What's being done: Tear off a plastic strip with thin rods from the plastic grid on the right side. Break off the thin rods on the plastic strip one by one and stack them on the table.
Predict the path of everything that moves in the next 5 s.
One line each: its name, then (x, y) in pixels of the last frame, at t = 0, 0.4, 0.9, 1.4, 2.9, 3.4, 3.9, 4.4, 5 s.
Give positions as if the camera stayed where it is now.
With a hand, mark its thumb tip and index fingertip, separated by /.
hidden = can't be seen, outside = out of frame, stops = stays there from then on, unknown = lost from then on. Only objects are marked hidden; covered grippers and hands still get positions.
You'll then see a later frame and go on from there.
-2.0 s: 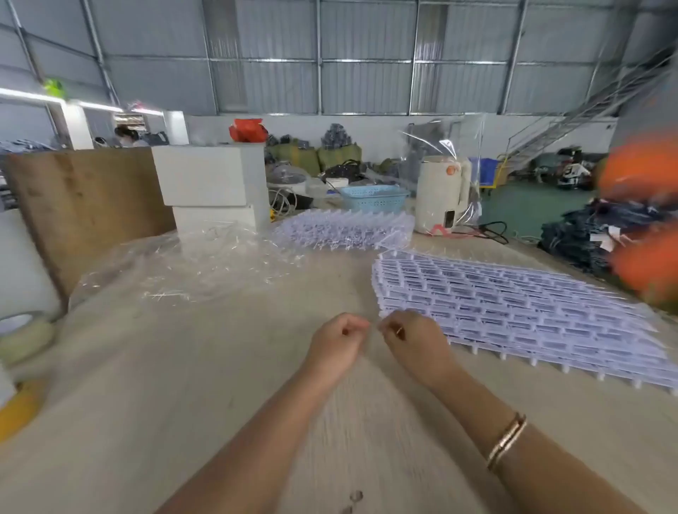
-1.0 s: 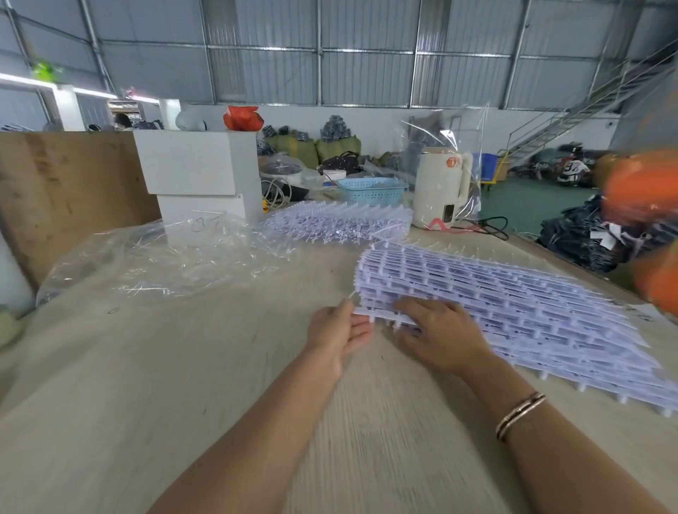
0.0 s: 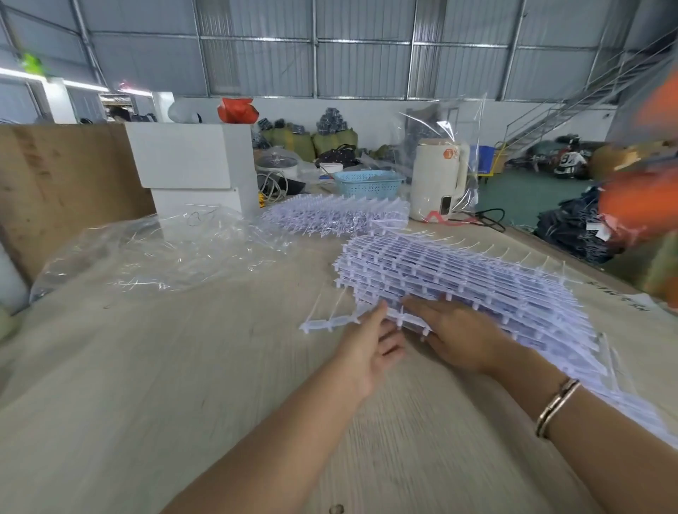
white plastic strip with thin rods: (413, 322) (393, 322) (236, 392) (220, 365) (198, 375) (191, 370) (207, 361) (210, 358) (187, 371)
left hand: (391, 306)/(396, 312) (347, 310)/(331, 305) (253, 318)/(267, 304) (249, 316)/(244, 339) (302, 303)/(306, 327) (304, 331)/(311, 315) (308, 328)/(296, 350) (313, 316)/(310, 341) (288, 320)/(296, 333)
right hand: (417, 332)/(399, 296) (435, 351)/(412, 305) (417, 347)/(408, 336) (411, 338)/(394, 319) (334, 310)/(341, 323) (337, 322)/(329, 313) (320, 335)/(325, 343) (328, 321)/(318, 322) (315, 346)/(309, 347)

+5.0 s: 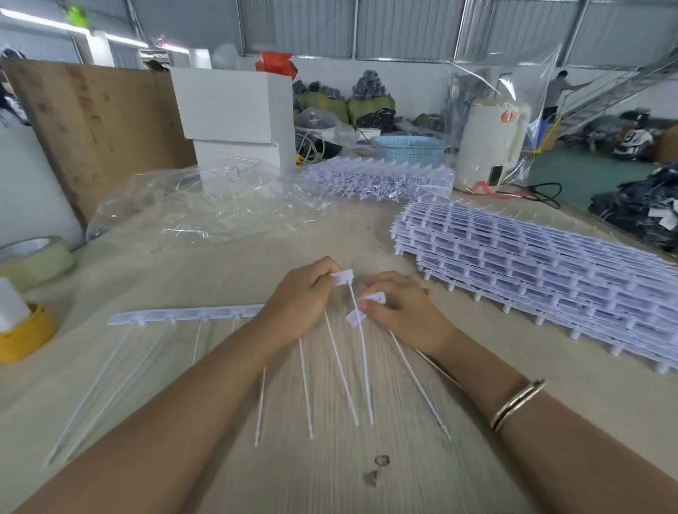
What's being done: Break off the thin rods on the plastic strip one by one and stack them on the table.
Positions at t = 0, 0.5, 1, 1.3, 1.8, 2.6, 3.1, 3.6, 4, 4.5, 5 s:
white plastic strip with thin rods: (233, 313) (257, 311) (261, 313) (263, 313) (264, 310) (240, 311) (270, 308) (266, 300) (275, 296) (260, 297) (266, 300)
left hand: (332, 274)/(340, 287) (351, 282)/(351, 294) (350, 275)/(352, 299) (358, 268)/(363, 293) (362, 268)/(378, 290) (331, 256)/(340, 275) (337, 285)/(358, 266) (347, 277)/(342, 307) (347, 273)/(342, 305) (328, 269)/(329, 292) (331, 284)/(339, 286)
right hand: (357, 303)/(351, 303) (369, 288)/(368, 300) (366, 284)/(362, 286) (377, 271)/(369, 273) (381, 273)/(372, 280) (362, 284)/(362, 295) (351, 286)/(352, 300) (353, 292)/(358, 300) (360, 285)/(370, 303) (378, 279)/(375, 289) (366, 299)/(354, 293)

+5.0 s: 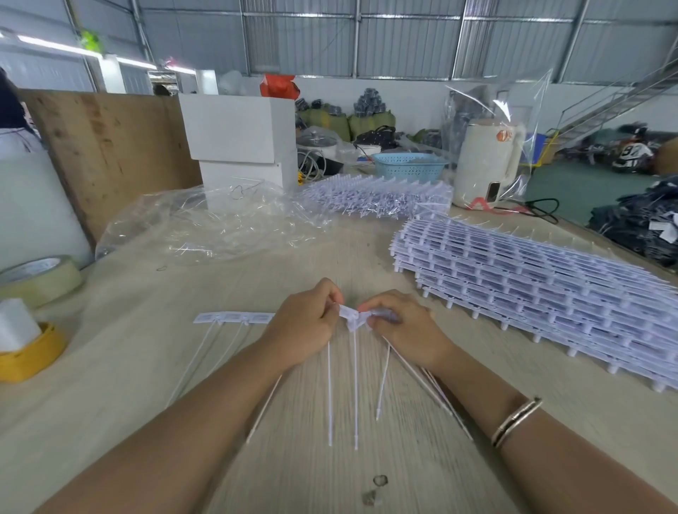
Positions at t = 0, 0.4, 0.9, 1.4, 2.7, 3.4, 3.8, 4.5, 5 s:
white plastic strip with thin rods: (268, 318) (272, 309) (265, 318) (254, 321) (304, 315) (288, 315) (303, 313) (333, 308) (338, 300)
left hand: (331, 302)/(339, 304) (346, 293)/(350, 300) (346, 301)/(333, 316) (328, 285)/(328, 302) (341, 292)/(330, 316) (321, 293)/(330, 297) (339, 290)/(345, 278) (331, 287)/(330, 311) (334, 278)/(338, 304)
right hand: (365, 316)/(353, 311) (361, 301)/(364, 313) (351, 309)/(343, 307) (374, 290)/(372, 298) (340, 300)/(340, 314) (346, 300)/(350, 297) (344, 292)/(357, 316) (338, 294)/(344, 317) (347, 286)/(346, 308)

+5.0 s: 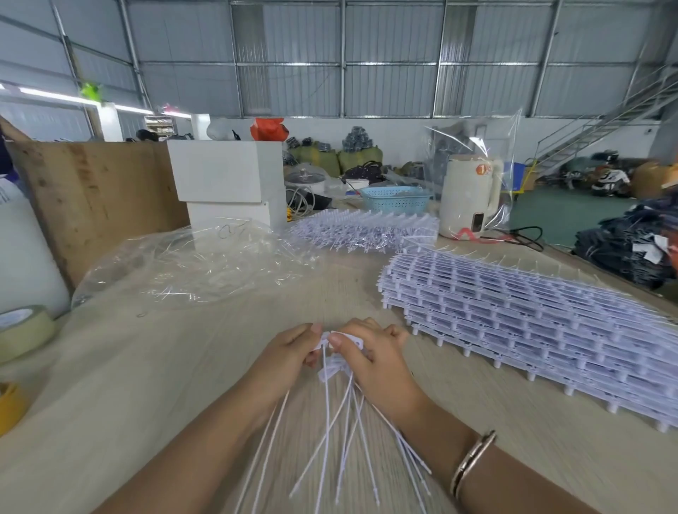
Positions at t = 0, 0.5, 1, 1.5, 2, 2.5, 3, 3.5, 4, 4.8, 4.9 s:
white plastic strip with thin rods: (322, 346) (322, 344) (312, 347) (323, 347) (324, 347) (305, 349) (324, 346) (297, 326) hidden hidden hidden
bunch of white plastic ties: hidden hidden hidden hidden hidden hidden hidden hidden (337, 374) (326, 363) (317, 361)
left hand: (317, 322)/(321, 350) (325, 325)/(318, 360) (303, 337)/(309, 356) (318, 336)/(313, 354) (322, 332)/(319, 361) (293, 339)/(305, 343) (322, 339)/(311, 365) (296, 318)/(303, 324) (324, 316)/(320, 333) (320, 375)/(318, 358) (305, 367)/(309, 352)
right hand: (331, 331)/(331, 354) (335, 328)/(324, 351) (333, 338)/(341, 339) (331, 336)/(330, 351) (328, 336)/(329, 350) (352, 323)/(350, 333) (327, 335)/(328, 351) (334, 325)/(327, 323) (349, 316)/(346, 317) (367, 369)/(338, 381) (377, 358)/(347, 370)

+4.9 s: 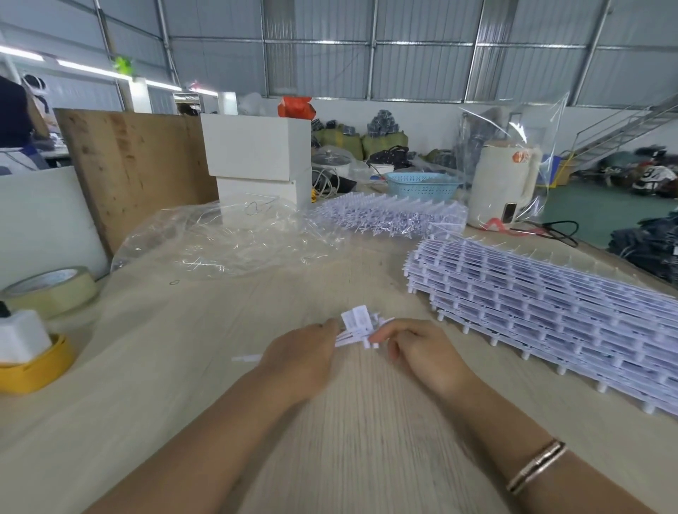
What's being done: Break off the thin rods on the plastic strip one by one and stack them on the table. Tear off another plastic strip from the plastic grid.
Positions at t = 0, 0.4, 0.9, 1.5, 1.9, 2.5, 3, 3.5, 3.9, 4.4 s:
white plastic strip with thin rods: hidden hidden hidden hidden (454, 330) (488, 379) (322, 393) (274, 370) (232, 378) (227, 378)
bunch of white plastic ties: (344, 337) (315, 302) (307, 305) stops
stacked white plastic grid: (546, 315) (546, 315) (546, 315) (546, 315) (559, 317) (560, 318) (562, 315) (559, 321) (543, 314) (543, 314)
left hand: (331, 342)/(334, 328) (318, 307)/(323, 281) (409, 326)/(426, 320) (442, 298)/(444, 304) (428, 306)/(429, 312) (453, 331)/(449, 318) (348, 287)/(357, 285) (360, 314)/(379, 303) (376, 324)/(375, 331) (376, 332)/(374, 362)
right hand: (403, 339)/(373, 347) (423, 327)/(394, 331) (452, 317)/(435, 310) (449, 317)/(455, 316) (455, 313)/(451, 315) (452, 332)/(434, 342) (462, 320)/(444, 319) (468, 243)/(468, 262) (391, 317)/(406, 341) (375, 344)/(380, 350)

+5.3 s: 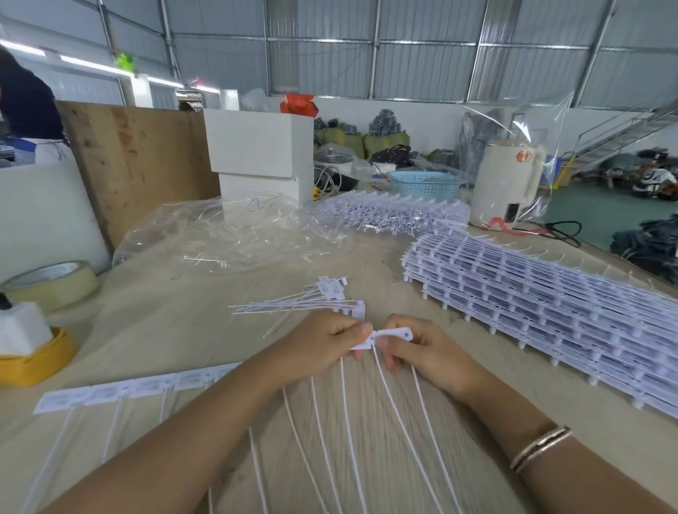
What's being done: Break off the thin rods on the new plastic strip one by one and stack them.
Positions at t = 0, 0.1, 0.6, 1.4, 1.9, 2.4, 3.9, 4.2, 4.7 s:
white plastic strip with thin rods: (225, 373) (226, 371) (217, 374) (236, 370) (237, 374) (233, 368) (222, 377) (210, 378) (245, 358)
white plastic tie with flat tag: hidden hidden hidden hidden (423, 383) (398, 394) stops
white plastic tie with flat tag: hidden hidden hidden hidden hidden hidden (419, 397) (426, 376) (405, 409)
left hand: (370, 320)/(363, 356) (367, 318)/(368, 353) (364, 324)/(358, 349) (370, 336)/(355, 340) (371, 316)/(373, 332) (374, 336)/(364, 297) (372, 338)/(375, 340) (361, 330)/(362, 330) (372, 330)/(373, 290)
right hand: (375, 337)/(384, 350) (377, 331)/(382, 348) (384, 325)/(401, 332) (374, 331)/(371, 335) (396, 301)/(390, 310) (379, 313)/(378, 302) (374, 323)/(373, 328) (414, 295)/(412, 302) (363, 313)/(362, 320)

